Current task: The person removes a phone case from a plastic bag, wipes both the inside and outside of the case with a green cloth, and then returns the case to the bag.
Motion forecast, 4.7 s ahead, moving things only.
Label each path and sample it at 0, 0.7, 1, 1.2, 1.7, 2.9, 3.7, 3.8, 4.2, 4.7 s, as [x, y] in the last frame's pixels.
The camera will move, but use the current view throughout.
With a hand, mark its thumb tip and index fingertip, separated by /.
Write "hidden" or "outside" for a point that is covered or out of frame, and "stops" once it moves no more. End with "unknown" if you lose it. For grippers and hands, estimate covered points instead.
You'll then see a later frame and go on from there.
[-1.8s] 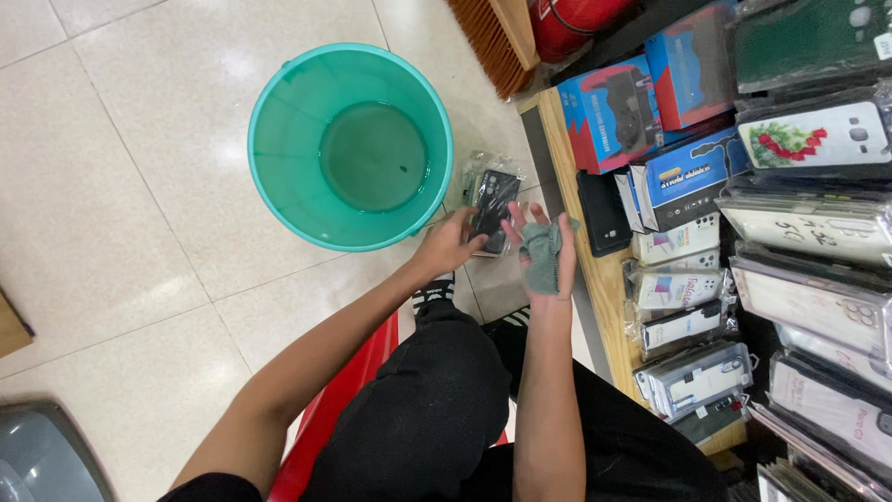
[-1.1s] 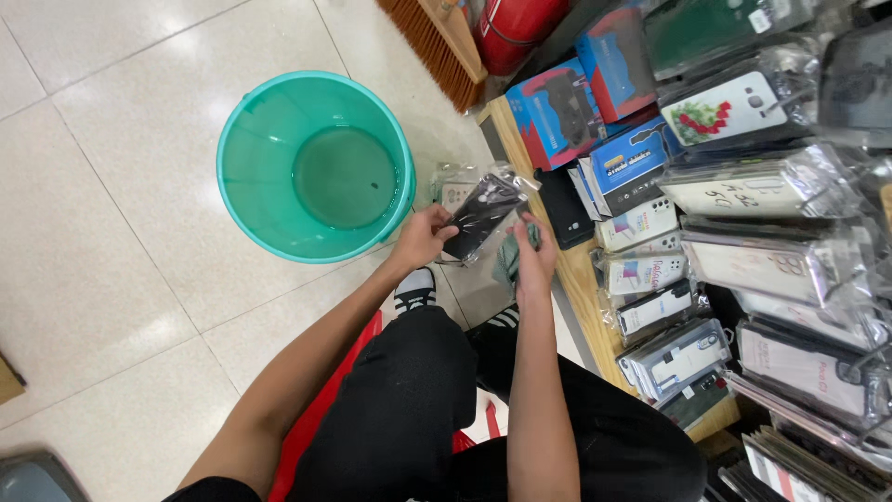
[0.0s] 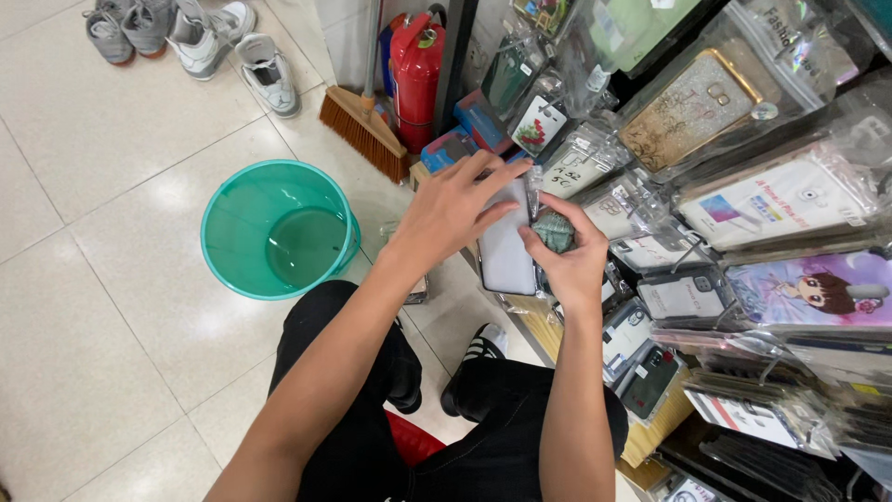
black phone case: [506, 234] [505, 244] [508, 255] [506, 253] [502, 258] [523, 275] [530, 290] [531, 291] [519, 278] [518, 275]
clear plastic bag: [509, 234] [507, 244] [509, 257] [507, 255] [503, 259] [524, 276] [534, 294] [536, 298] [523, 285] [522, 283]
green cloth: [552, 231] [551, 242] [542, 248] [541, 246] [546, 247] [554, 244] [561, 247] stops
white insert card: [506, 244] [504, 255] [506, 266] [504, 264] [501, 266] [522, 281] [530, 291] [531, 292] [519, 281] [518, 277]
left hand: [513, 200]/[526, 169] [519, 200]/[520, 193] [524, 213]/[524, 202] [521, 207]/[524, 203] [519, 212]/[521, 199] [522, 229]/[529, 224] [493, 220]/[518, 240] [507, 217]/[514, 228] [525, 230]/[523, 207] [513, 212]/[520, 214]
right hand: [519, 230]/[540, 192] [520, 237]/[537, 204] [510, 241]/[523, 213] [511, 239]/[522, 213] [526, 232]/[525, 215] [532, 228]/[529, 226] [543, 237]/[536, 235] [545, 235]/[537, 236] [546, 226]/[542, 225] [550, 228]/[546, 227]

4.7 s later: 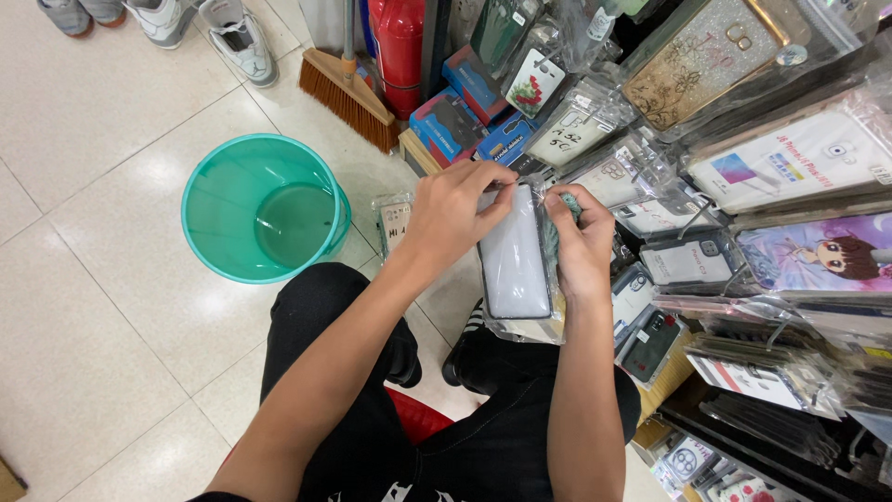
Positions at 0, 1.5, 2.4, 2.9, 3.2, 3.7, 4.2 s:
black phone case: [513, 251] [503, 258] [502, 250] [499, 245] [482, 230] [463, 196] [451, 173]
clear plastic bag: [517, 259] [508, 263] [506, 255] [502, 249] [485, 237] [468, 204] [470, 210]
green cloth: [560, 223] [562, 276] [558, 269] [554, 268] [548, 274] [551, 276] [558, 280]
white insert card: [513, 254] [503, 260] [502, 251] [499, 248] [482, 231] [463, 199] [454, 177]
left hand: [505, 184]/[512, 186] [467, 166]/[469, 173] [458, 171]/[480, 184] [485, 192]/[483, 198] [479, 164]/[470, 170] [436, 123]/[436, 134] [405, 107]/[409, 113]
right hand: [546, 199]/[541, 198] [516, 254]/[530, 262] [527, 247]/[529, 239] [521, 253]/[524, 248] [520, 267]/[516, 247] [514, 259]/[505, 245] [518, 259]/[521, 259]

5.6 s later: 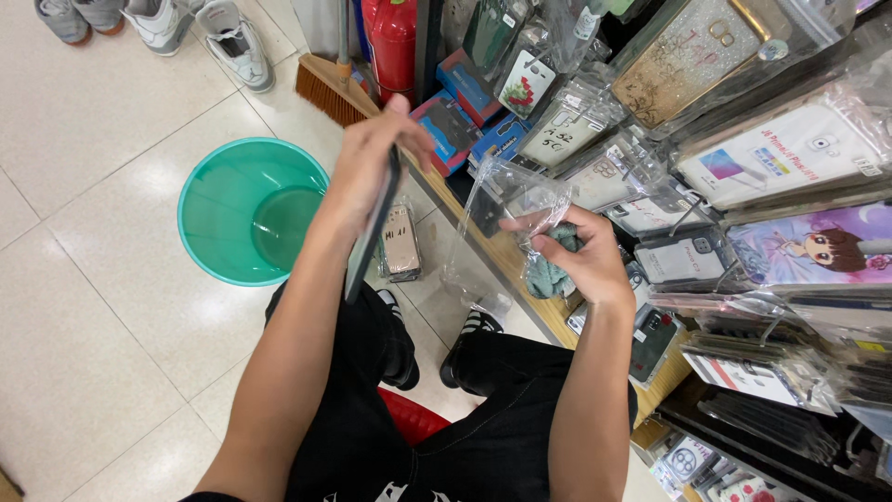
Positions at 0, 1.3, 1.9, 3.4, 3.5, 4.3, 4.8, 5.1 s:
black phone case: [374, 223] [427, 238] [459, 227] [514, 187] [518, 187] [519, 202] [500, 210] [503, 203]
clear plastic bag: [502, 234] [516, 195] hidden hidden hidden [408, 215] [464, 278] [552, 212]
green cloth: [551, 264] [571, 250] [504, 256] [535, 243] [545, 241] [550, 248] [565, 252] [616, 235]
white insert card: hidden [426, 241] [458, 230] [494, 160] [480, 159] [485, 175] hidden hidden
left hand: [405, 100]/[435, 143] [464, 131]/[471, 159] [454, 126]/[448, 167] [477, 189]/[499, 150] [466, 167]/[477, 134] [486, 157]/[504, 159] [511, 176]/[517, 168] [504, 167]/[505, 167]
right hand: [523, 244]/[519, 229] [542, 208]/[555, 204] [493, 221]/[488, 214] [537, 199]/[535, 204] [551, 196]/[548, 200] [563, 186]/[560, 190] [571, 200]/[562, 193] [684, 198]/[658, 167]

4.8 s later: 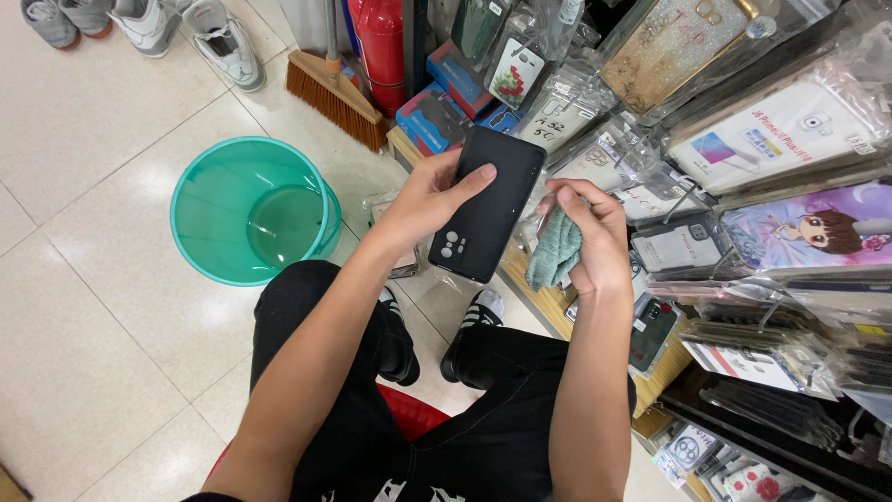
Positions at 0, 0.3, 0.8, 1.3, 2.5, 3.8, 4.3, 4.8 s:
black phone case: [486, 204] [489, 196] [502, 205] [498, 213] [503, 162] [511, 218] [502, 213] [470, 182]
clear plastic bag: [453, 273] [539, 204] [491, 284] hidden [515, 155] hidden hidden [505, 167]
green cloth: [555, 244] [605, 225] [524, 194] [513, 208] [494, 220] [528, 187] [521, 187] [475, 225]
white insert card: hidden hidden hidden [483, 150] [477, 119] [521, 143] [498, 146] [446, 124]
left hand: [496, 169]/[502, 161] [489, 160]/[491, 160] [499, 159]/[507, 168] [499, 162]/[498, 153] [467, 162]/[474, 133] [495, 183]/[534, 195] [485, 175]/[519, 194] [444, 146]/[493, 158]
right hand: [558, 191]/[549, 185] [672, 185]/[645, 155] [518, 191]/[542, 171] [511, 194]/[534, 168] [487, 222]/[504, 187] [532, 187]/[532, 155] [529, 177]/[527, 156] [479, 225]/[476, 213]

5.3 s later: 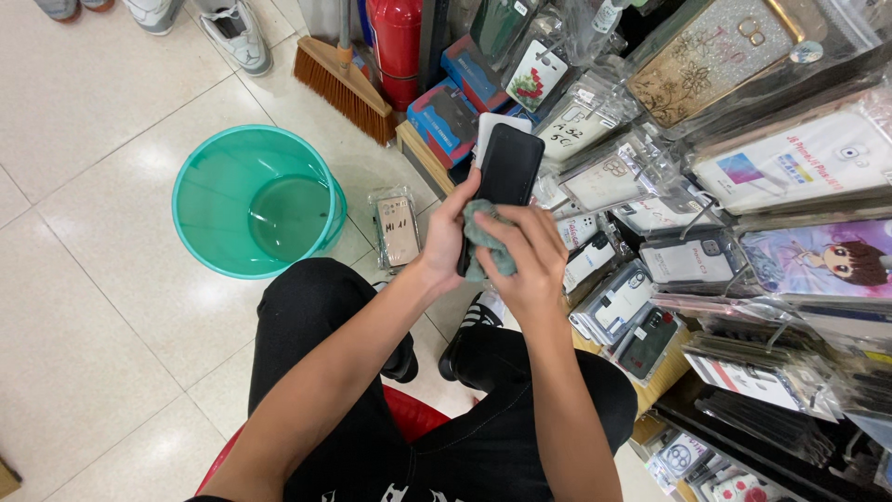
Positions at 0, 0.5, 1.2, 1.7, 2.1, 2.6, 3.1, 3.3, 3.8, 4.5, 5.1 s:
black phone case: [502, 192] [515, 213] [550, 215] [524, 203] [568, 178] [555, 185] [546, 221] [564, 197] [505, 191] [524, 189] [519, 177]
clear plastic bag: hidden hidden [472, 272] [491, 215] [508, 163] [477, 262] [456, 272] [479, 248] [458, 253] [480, 269] [472, 279]
green cloth: [486, 240] [543, 244] [587, 264] [564, 243] [567, 247] [580, 248] [580, 270] [587, 264] [567, 277] [590, 237] [494, 219]
white insert card: [489, 134] [488, 178] [493, 193] [499, 158] [551, 131] hidden hidden hidden hidden hidden hidden
left hand: [477, 170]/[518, 181] [529, 207]/[502, 149] [507, 159]/[514, 200] [500, 170]/[512, 161] [519, 179]/[529, 174] [534, 207]/[518, 232] [516, 229]/[499, 241] [514, 194]/[511, 202] [496, 160]/[495, 163] [519, 195]/[520, 182] [478, 170]/[495, 141]
right hand: [485, 230]/[475, 211] [543, 221]/[533, 196] [587, 222]/[582, 210] [542, 204]/[553, 185] [589, 190]/[589, 187] [590, 208]/[592, 201] [600, 205]/[602, 189] [628, 195]/[623, 188] [553, 224]/[552, 201] [649, 202]/[645, 173] [477, 228]/[467, 209]

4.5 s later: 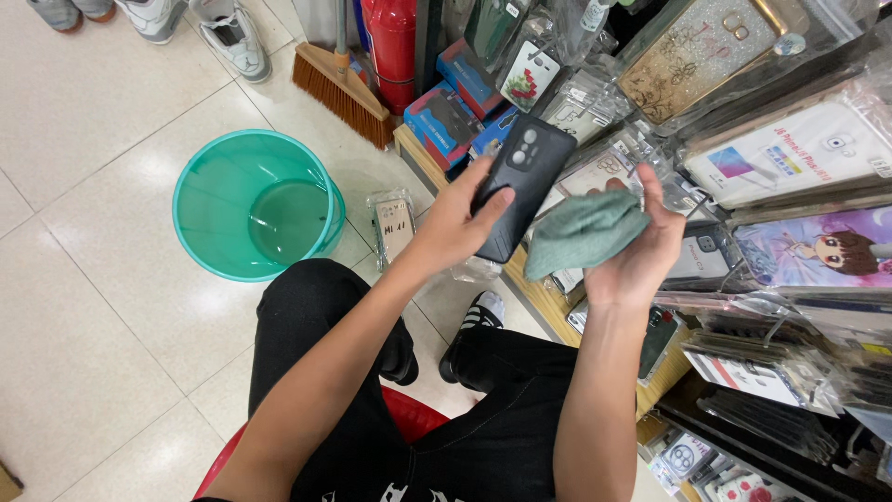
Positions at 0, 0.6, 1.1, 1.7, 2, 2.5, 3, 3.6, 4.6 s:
black phone case: [519, 185] [513, 174] [507, 161] [506, 161] [535, 228] [506, 156] [519, 162] [532, 171] [543, 207]
clear plastic bag: [477, 265] [469, 275] [469, 266] [470, 254] [477, 293] [465, 243] [477, 245] [477, 249] [490, 282]
green cloth: [585, 231] [490, 215] [490, 225] [516, 231] [582, 189] [498, 254] [563, 230] [572, 226] [553, 221]
left hand: [513, 191]/[515, 178] [472, 167]/[490, 139] [480, 165]/[490, 127] [467, 158]/[479, 126] [523, 216]/[541, 186] [469, 150]/[485, 123] [481, 161]/[499, 126] [488, 175]/[500, 135] [518, 200]/[538, 174]
right hand: [642, 196]/[638, 167] [473, 224]/[462, 205] [484, 231]/[470, 222] [502, 233]/[502, 224] [578, 173]/[585, 165] [476, 255]/[481, 244] [578, 210]/[566, 205] [575, 207]/[587, 221] [557, 194]/[570, 196]

